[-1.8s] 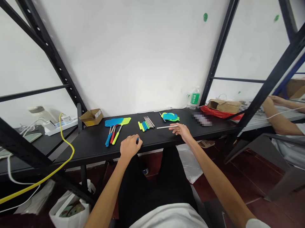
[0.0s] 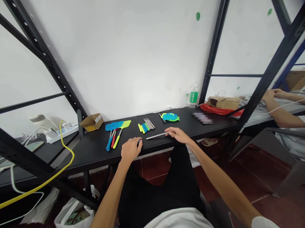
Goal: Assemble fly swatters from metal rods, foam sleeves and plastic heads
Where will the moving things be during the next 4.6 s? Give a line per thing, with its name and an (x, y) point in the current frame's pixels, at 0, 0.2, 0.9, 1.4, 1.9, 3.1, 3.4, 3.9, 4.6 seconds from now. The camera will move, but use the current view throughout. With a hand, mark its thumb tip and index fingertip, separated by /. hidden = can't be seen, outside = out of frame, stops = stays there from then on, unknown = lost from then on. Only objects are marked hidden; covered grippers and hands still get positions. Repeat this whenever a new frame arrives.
left hand: (141, 141)/(142, 140) (143, 142)/(143, 139) (143, 142)/(141, 144) (145, 143)/(140, 146) (143, 142)/(140, 145) (142, 142)/(142, 142) stops
right hand: (168, 133)/(165, 132) (168, 132)/(166, 133) (164, 133)/(162, 136) (164, 132)/(167, 141) (163, 133)/(162, 137) (164, 133)/(162, 137) (163, 133)/(163, 140) (163, 134)/(161, 134) (163, 134)/(162, 137)

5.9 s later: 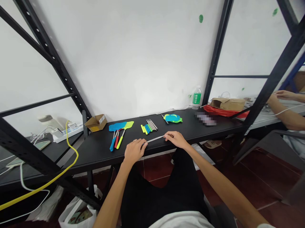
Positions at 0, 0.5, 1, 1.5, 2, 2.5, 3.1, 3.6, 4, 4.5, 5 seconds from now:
blue plastic swatter head: (173, 118) (173, 118) (173, 118) (173, 118) (173, 118) (170, 118) (174, 118) (174, 127) (174, 127) (178, 126) (176, 126)
right hand: (166, 135)/(164, 139) (166, 135)/(165, 136) (165, 136)/(164, 140) (165, 137)/(164, 140) (165, 136)/(164, 139) (170, 126)/(169, 123) (170, 123)/(169, 117) (179, 127)/(178, 125) (177, 128)/(180, 121) (176, 126)/(182, 118) unknown

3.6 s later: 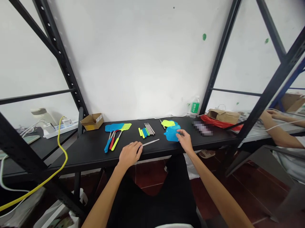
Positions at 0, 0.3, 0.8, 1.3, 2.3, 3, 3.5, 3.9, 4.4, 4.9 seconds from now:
silver metal rod: (150, 142) (151, 142) (152, 143) (150, 141) (149, 142) (149, 139) stops
blue plastic swatter head: (172, 133) (172, 133) (176, 132) (174, 132) (170, 131) (163, 133) stops
right hand: (177, 134)/(176, 131) (175, 134)/(178, 128) (174, 132)/(180, 124) unknown

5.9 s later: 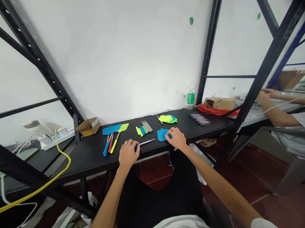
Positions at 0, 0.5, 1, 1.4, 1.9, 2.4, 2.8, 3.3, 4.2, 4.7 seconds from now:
blue foam sleeve: (136, 146) (128, 150) (119, 155) stops
blue plastic swatter head: (163, 134) (163, 135) (163, 136) (165, 140) (170, 128) (163, 134) (163, 135) (164, 131) (161, 133) (160, 131)
right hand: (166, 135)/(168, 137) (164, 138)/(164, 135) (163, 140)/(164, 136) (167, 147)/(164, 139) (173, 126)/(173, 129) (167, 132)/(170, 134) (166, 134)/(174, 137) (169, 132)/(171, 135) stops

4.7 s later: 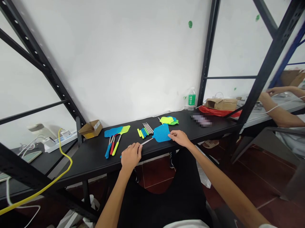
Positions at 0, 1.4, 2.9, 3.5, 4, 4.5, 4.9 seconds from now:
right hand: (169, 135)/(171, 138) (170, 136)/(174, 139) (170, 136)/(174, 139) (170, 135)/(174, 139) (170, 135)/(172, 139) (169, 135)/(169, 137) (170, 135)/(167, 130)

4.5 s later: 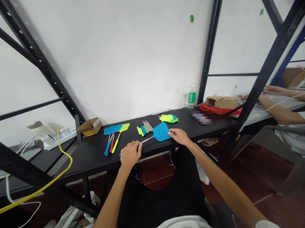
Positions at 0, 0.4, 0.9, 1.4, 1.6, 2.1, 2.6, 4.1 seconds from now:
right hand: (168, 133)/(169, 135) (169, 133)/(167, 128) (171, 133)/(168, 131) (170, 133)/(167, 130) (170, 133)/(166, 130) (168, 134)/(165, 131) (167, 135)/(164, 130) (166, 135)/(164, 127)

